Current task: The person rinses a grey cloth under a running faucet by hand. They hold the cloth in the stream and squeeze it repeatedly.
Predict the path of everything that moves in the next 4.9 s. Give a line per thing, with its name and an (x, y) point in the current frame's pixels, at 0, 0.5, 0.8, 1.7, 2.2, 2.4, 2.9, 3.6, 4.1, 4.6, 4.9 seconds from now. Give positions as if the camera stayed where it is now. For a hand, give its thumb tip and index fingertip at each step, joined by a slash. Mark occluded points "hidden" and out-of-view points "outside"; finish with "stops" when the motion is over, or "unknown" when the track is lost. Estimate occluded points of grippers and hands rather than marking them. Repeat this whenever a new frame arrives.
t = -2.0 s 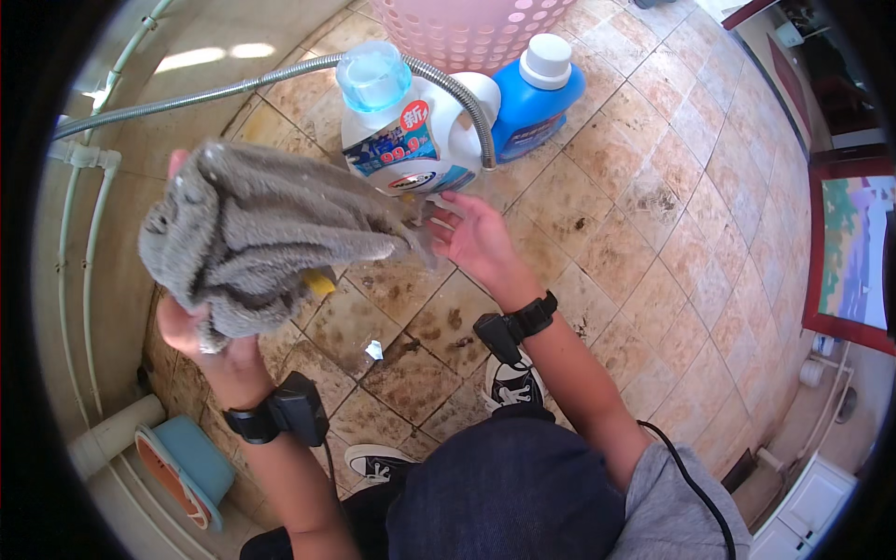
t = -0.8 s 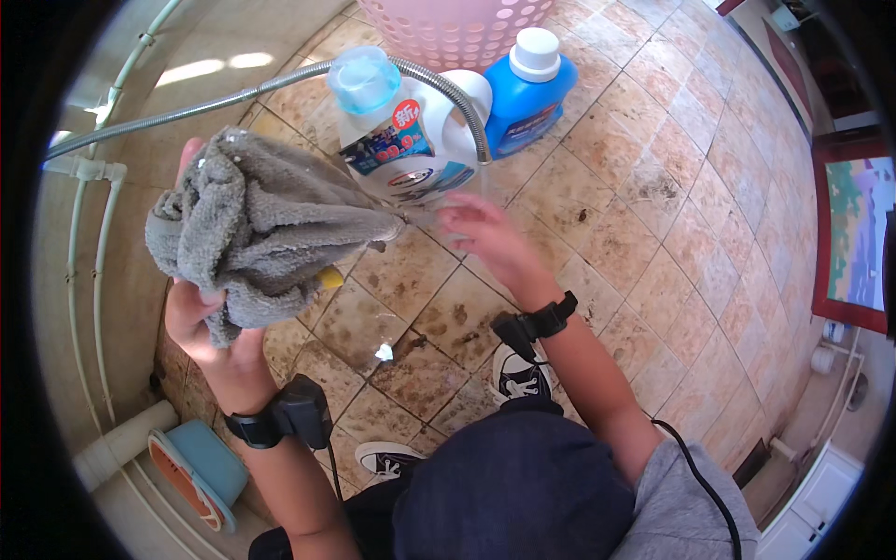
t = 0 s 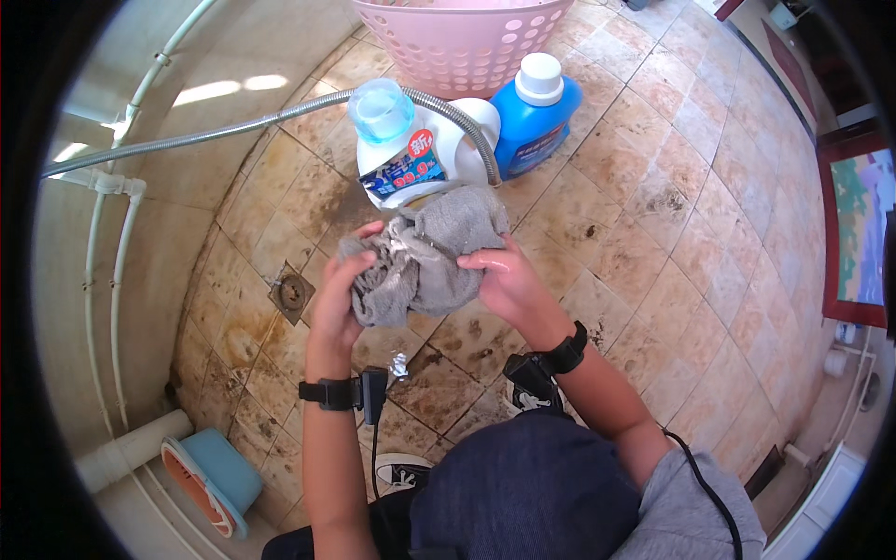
grey cloth: (427, 256) (467, 245) (488, 254) (489, 243) (486, 249) (482, 253) (471, 272) (463, 266) (462, 265) (484, 245) (492, 239)
left hand: (372, 240)/(382, 217) (457, 269)/(445, 217) (468, 249)/(464, 215) (477, 225)/(476, 205) (474, 242)/(474, 213) (469, 249)/(469, 220) (452, 279)/(467, 248) (434, 281)/(447, 248) (436, 265)/(447, 226) (474, 217)/(475, 198) (487, 209)/(489, 197)
right hand: (464, 254)/(454, 210) (504, 258)/(478, 208) (533, 237)/(500, 215) (506, 215)/(504, 188) (504, 207)/(505, 190) (504, 208)/(506, 194) (486, 228)/(490, 212) (514, 204)/(507, 196) (512, 210)/(501, 202) (519, 226)/(517, 197) (507, 230)/(527, 190)

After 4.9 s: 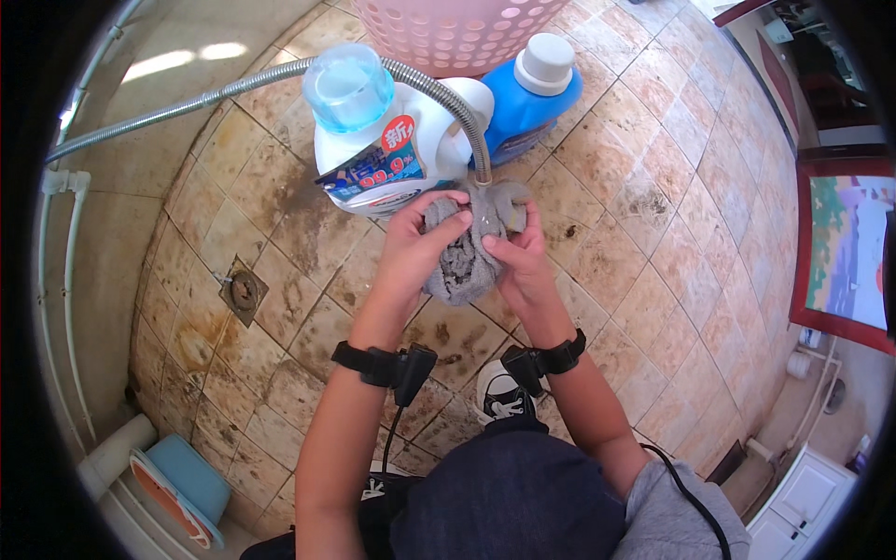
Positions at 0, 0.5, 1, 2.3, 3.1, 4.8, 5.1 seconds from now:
grey cloth: (470, 242) (484, 241) (486, 238) (509, 236) (500, 238) (478, 227) (483, 225)
left hand: (468, 209)/(469, 194) (468, 203)/(468, 192) (486, 205)/(472, 192) (477, 187)/(493, 191) (445, 210)/(462, 204) (460, 234)/(444, 190) (466, 228)/(456, 203)
right hand: (489, 234)/(511, 185) (506, 215)/(534, 181) (503, 207)/(530, 181) (533, 218)/(565, 188) (533, 235)/(555, 188) (489, 226)/(534, 169) (498, 235)/(534, 163)

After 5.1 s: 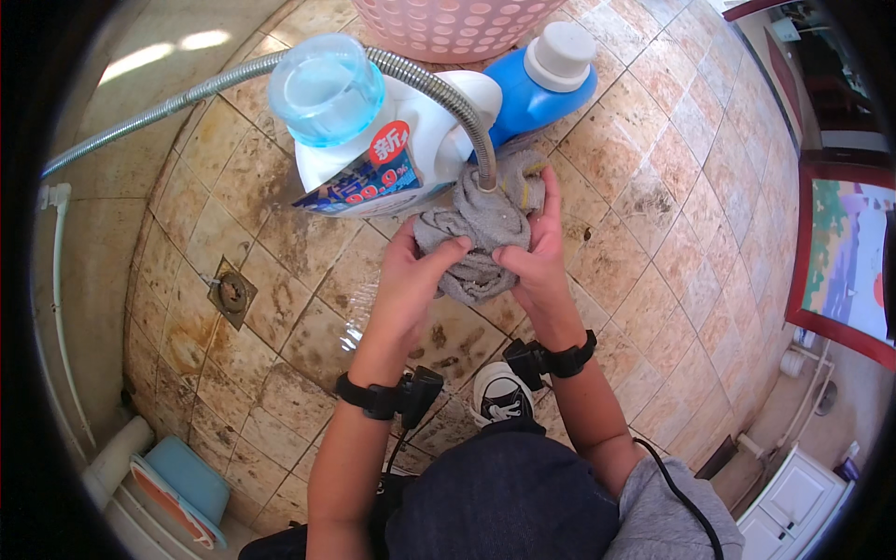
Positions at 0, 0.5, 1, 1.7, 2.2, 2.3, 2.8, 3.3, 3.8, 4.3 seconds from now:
grey cloth: (482, 232) (473, 244) (489, 229) (488, 222) (491, 215) (494, 215) (509, 202) (512, 198) (524, 190) (534, 180)
left hand: (464, 236)/(453, 206) (438, 219)/(432, 206) (469, 216)/(451, 200) (460, 193)/(454, 183) (470, 205)/(467, 189) (478, 207)/(474, 193) (486, 193)/(473, 182) (474, 203)/(470, 189) (503, 244)/(458, 178) (488, 222)/(481, 197)
right hand: (499, 245)/(538, 164) (494, 248)/(535, 167) (513, 230)/(557, 162) (509, 212)/(555, 167) (499, 209)/(554, 164) (506, 207)/(560, 165) (515, 202)/(581, 162) (517, 200)/(589, 156) (541, 184)/(614, 157) (543, 179)/(618, 156)

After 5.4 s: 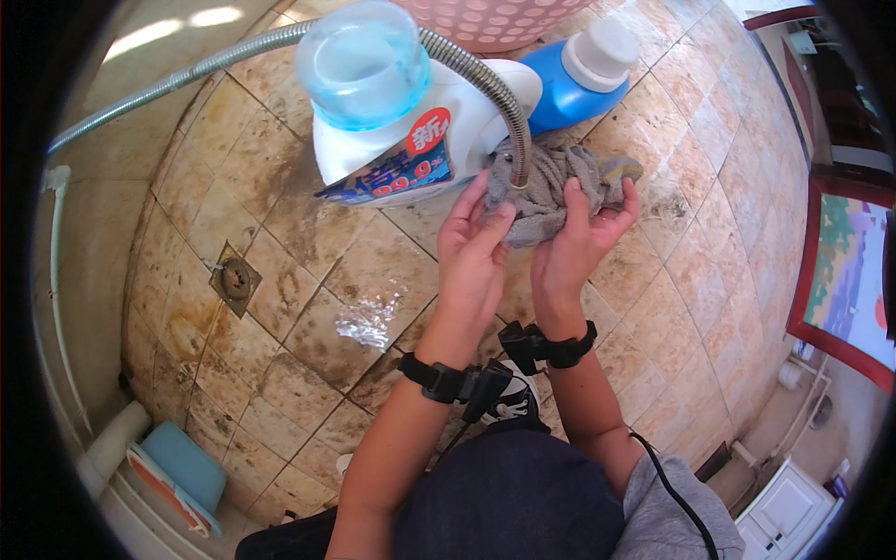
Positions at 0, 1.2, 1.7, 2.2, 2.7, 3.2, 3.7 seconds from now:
grey cloth: (549, 189) (550, 216) (570, 217) (597, 216) (577, 213) (550, 206) (532, 209)
left hand: (508, 204)/(492, 171) (490, 203)/(499, 191) (496, 198)/(511, 197) (518, 180)/(531, 185) (512, 170)/(530, 176) (503, 208)/(485, 190) (486, 198)/(479, 186)
right hand: (575, 181)/(624, 174) (584, 210)/(620, 184) (614, 215)/(645, 186) (640, 219)/(673, 191) (610, 217)/(653, 174) (569, 214)/(625, 166) (523, 221)/(600, 165)

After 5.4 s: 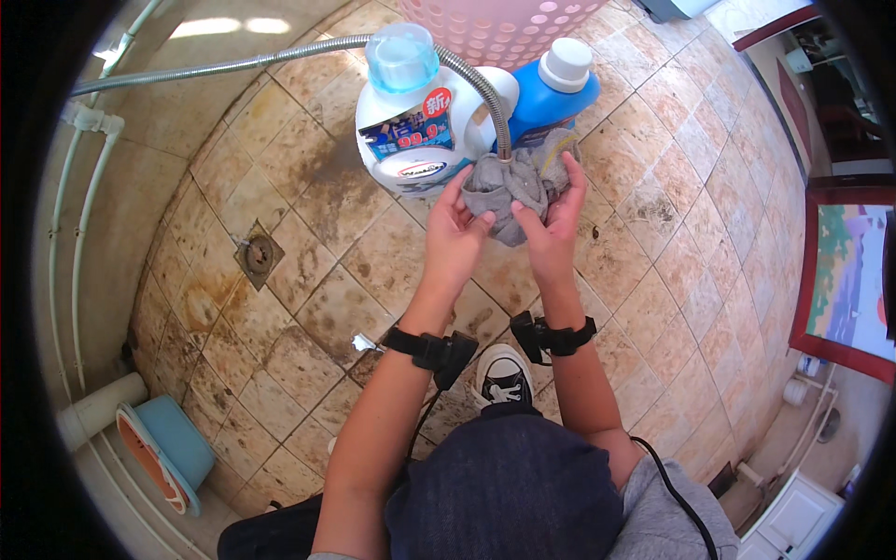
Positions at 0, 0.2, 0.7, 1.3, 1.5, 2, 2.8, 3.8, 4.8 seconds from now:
grey cloth: (511, 188) (508, 183) (499, 182) (466, 207) (463, 210) (471, 210) (513, 207) (511, 208) (517, 182)
left hand: (497, 212)/(472, 162) (480, 219)/(466, 164) (483, 210)/(460, 167) (463, 235)/(434, 190) (462, 240)/(431, 194) (461, 249)/(429, 198) (498, 193)/(484, 174) (491, 186)/(491, 173) (502, 207)/(484, 174)
right hand: (515, 199)/(566, 148) (510, 197)/(559, 140) (492, 187)/(535, 137) (461, 169)/(489, 149) (459, 165)/(486, 148) (497, 163)/(497, 149) (516, 213)/(543, 162) (520, 182)/(545, 168) (524, 157)/(562, 146)

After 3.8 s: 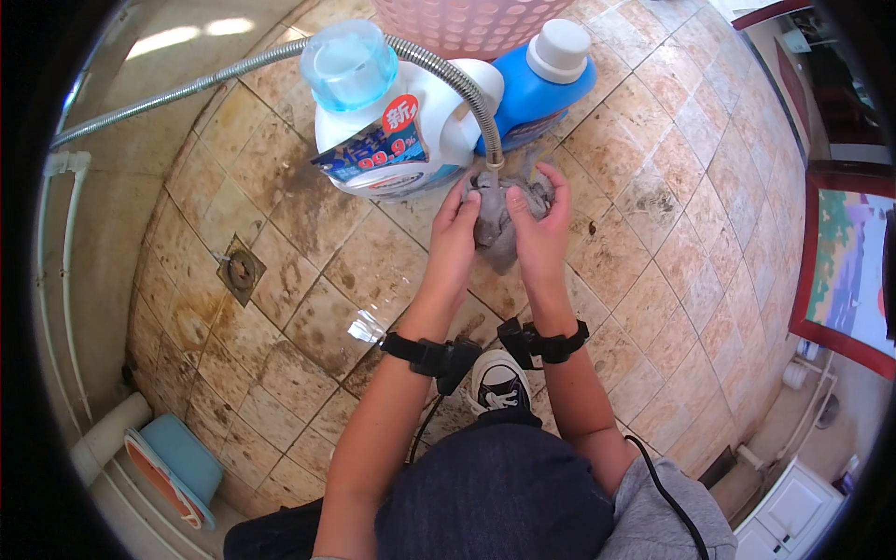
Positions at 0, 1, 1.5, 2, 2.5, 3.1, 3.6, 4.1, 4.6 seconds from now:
grey cloth: (500, 213) (506, 183) (507, 182) (519, 185) (532, 185) (519, 193) (508, 181) (510, 195) (514, 199)
left hand: (477, 189)/(476, 172) (490, 212)/(470, 174) (495, 209)/(471, 170) (493, 205)/(480, 172) (468, 175)/(486, 171) (497, 194)/(482, 173) (497, 187)/(485, 170) (467, 185)/(477, 183) (486, 193)/(479, 187)
right hand: (509, 185)/(536, 166) (512, 157)/(555, 140) (500, 172)/(553, 142) (522, 180)/(571, 144) (527, 190)/(574, 144) (510, 197)/(551, 145) (493, 195)/(537, 138) (511, 194)/(550, 139) (518, 194)/(549, 145)

